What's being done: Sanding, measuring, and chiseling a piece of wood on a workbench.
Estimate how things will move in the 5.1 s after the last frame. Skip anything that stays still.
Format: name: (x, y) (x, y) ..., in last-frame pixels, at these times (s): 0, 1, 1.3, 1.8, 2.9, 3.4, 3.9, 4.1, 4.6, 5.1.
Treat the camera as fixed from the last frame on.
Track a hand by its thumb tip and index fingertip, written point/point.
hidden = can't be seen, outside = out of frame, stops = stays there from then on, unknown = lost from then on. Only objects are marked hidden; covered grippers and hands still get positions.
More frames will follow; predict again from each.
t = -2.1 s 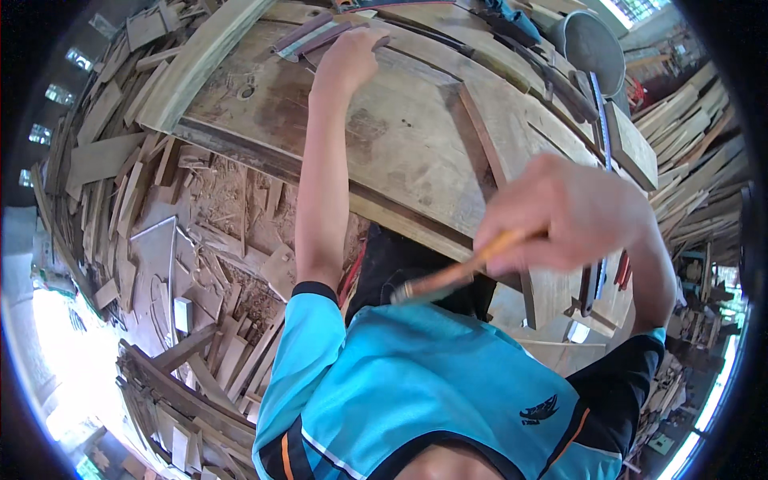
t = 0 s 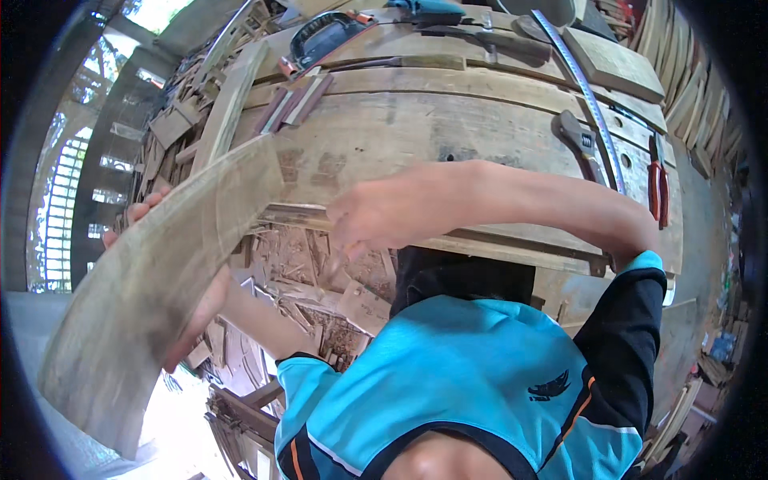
flat wooden board: (156, 276) (422, 179) (399, 185) (401, 190) (401, 190) (397, 182) (387, 151) (384, 174) (395, 194) (403, 190)
paintbrush with orange handle: (336, 262) (585, 179) (552, 159) (539, 152) stops
chisel with light wooden handle: (402, 61) (402, 61) (402, 61) (402, 61) (600, 100) (679, 226) (674, 234) (682, 251) (669, 222) (648, 169)
left hand: (174, 371)/(109, 222) (445, 221)/(432, 135) (443, 214)/(425, 145) (453, 91)/(450, 66) (564, 141)/(587, 89) (454, 206)/(438, 138) (452, 175)/(426, 119) (445, 182)/(429, 138) (437, 233)/(447, 200) (468, 191)/(468, 174)
right hand: (365, 232)/(365, 225) (600, 246)/(605, 226) (569, 211)/(575, 190) (551, 203)/(558, 186) (541, 185)/(570, 156) (670, 225)/(683, 196) (698, 242)/(683, 203) (712, 268)/(693, 228) (703, 240)/(673, 212) (700, 210)/(639, 139)

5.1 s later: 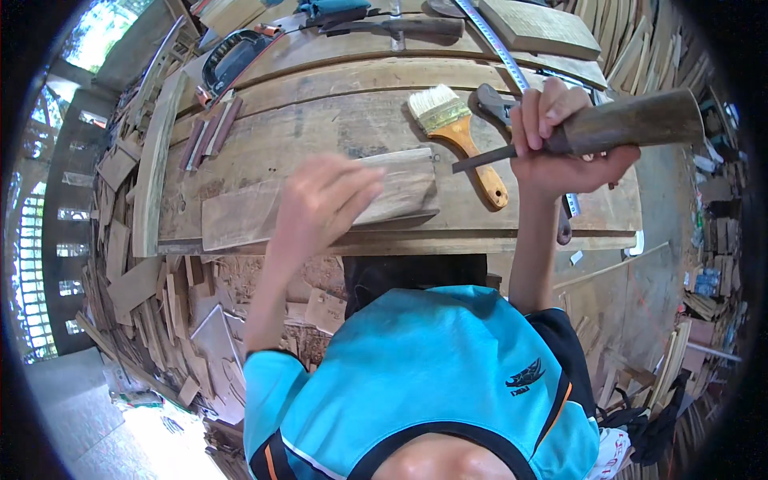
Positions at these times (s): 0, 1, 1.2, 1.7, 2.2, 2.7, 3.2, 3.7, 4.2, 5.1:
flat wooden board: (322, 202) (327, 200) (327, 200) (327, 200) (329, 202) (315, 142) (317, 181) (318, 184) (316, 188) (303, 187)
chisel with light wooden handle: (570, 136) (503, 74) (496, 57) (477, 47) (567, 79) (565, 87) (537, 84) (478, 73) (454, 78) (466, 44)
left hand: (379, 193)/(377, 175) (427, 154)/(434, 150) (427, 153)/(433, 149) (421, 158)/(428, 150) (366, 220)/(404, 157) (383, 116)/(367, 104) (387, 141)/(363, 137) (388, 134)/(361, 136) (388, 134)/(365, 137) (529, 28)/outside
right hand: (649, 169)/(560, 101) (631, 97)/outside (611, 51)/outside (581, 19)/outside (647, 97)/(560, 4) (629, 90)/(549, 11) (610, 54)/outside outside/(442, 1) outside/(425, 4) (496, 44)/(450, 47)

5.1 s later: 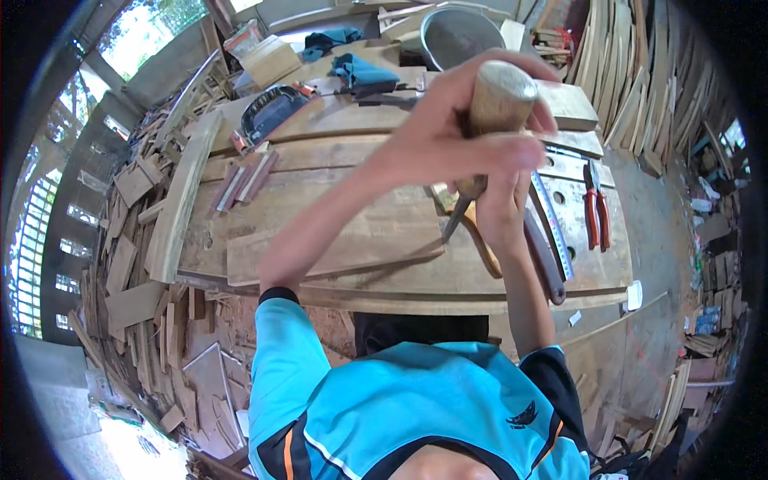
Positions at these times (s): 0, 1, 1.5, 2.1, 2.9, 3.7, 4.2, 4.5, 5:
chisel with light wooden handle: (484, 150) (477, 134) (486, 141) (500, 139) (502, 152) (433, 139) (444, 147) (447, 155) (452, 153)
adjustable wrench: (535, 234) (527, 237) (565, 244) (704, 228) (703, 265) (524, 262) stops
left hand: (528, 134)/(537, 82) (535, 149)/(522, 124) (536, 159)/(513, 150) (536, 172)/(530, 143) (534, 187)/(518, 167) (451, 91)/(457, 88) (481, 100)/(457, 93) (483, 112)/(458, 103) (467, 110)/(468, 103)
right hand: (504, 143)/(470, 141) (519, 248)/(536, 240) (557, 227)/(553, 213) (684, 243)/(678, 219) (636, 232)/(645, 188) (520, 265)/(518, 250) stops

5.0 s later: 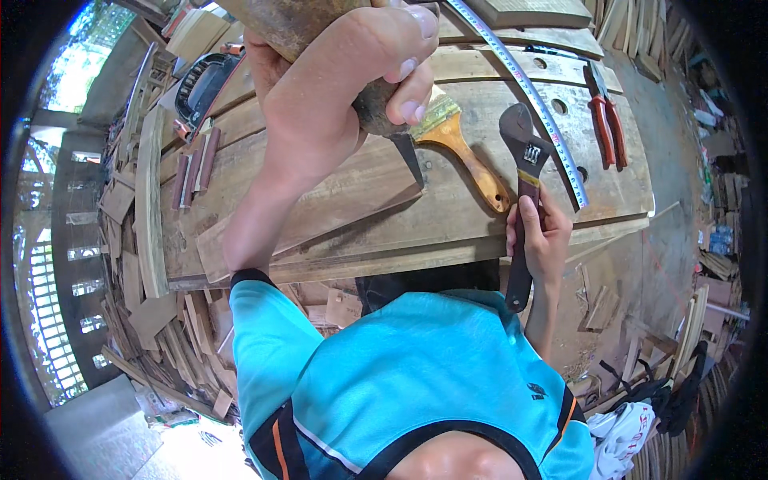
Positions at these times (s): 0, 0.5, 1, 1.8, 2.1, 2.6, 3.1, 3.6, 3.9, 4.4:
chisel with light wooden handle: (370, 94) (369, 97) (369, 52) (431, 58) (436, 59) (472, 86) (460, 82) (461, 80) (461, 84) (337, 94)
adjustable wrench: (528, 199) (539, 192) (552, 182) hidden hidden hidden hidden (722, 247) (703, 208) (534, 190)
left hand: (375, 13)/(379, 2) (421, 9)/outside (457, 36)/(430, 62) (507, 99)/(467, 75) (513, 111)/(469, 84) (538, 137)/(531, 89) (529, 134)/(529, 87) (531, 121)/(516, 101) (525, 115)/(516, 96) (404, 89)/(398, 39)

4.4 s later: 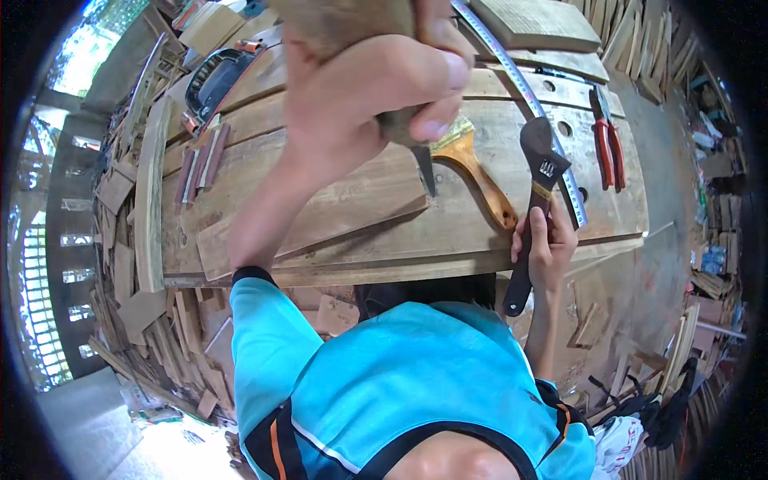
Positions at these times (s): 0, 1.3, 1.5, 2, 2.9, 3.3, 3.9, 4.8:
chisel with light wooden handle: (390, 102) (460, 78) (478, 106) (497, 110) (502, 112) (525, 100) (414, 98) (450, 89)
adjustable wrench: (538, 206) (541, 194) (595, 187) (728, 208) hidden hidden (574, 214) (568, 219)
left hand: (454, 106)/(453, 59) (535, 123)/(497, 105) (553, 162)/(534, 126) (555, 176)/(556, 128) (550, 174)/(551, 129) (569, 162)/(554, 121) (484, 165)/(487, 133) (508, 142)/(525, 96)
right hand: (536, 209)/(532, 191) (541, 192)/(534, 174) (598, 193)/(597, 153) (723, 268)/(726, 152) unknown

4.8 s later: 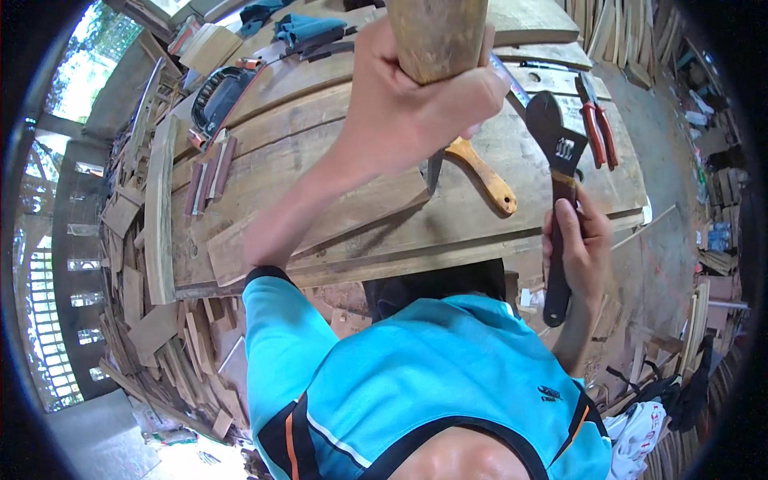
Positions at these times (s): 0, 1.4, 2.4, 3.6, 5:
chisel with light wooden handle: (437, 74) (496, 87) (521, 84) (380, 149) (464, 104)
adjustable wrench: (564, 198) (697, 126) hidden (536, 207) (692, 193)
left hand: (490, 113)/(496, 72) (527, 115)/(520, 76) (544, 120)/(533, 75) (337, 150)/(322, 94) (513, 137)/(502, 104)
right hand: (564, 201)/(556, 177) (709, 162)/(686, 113) unknown

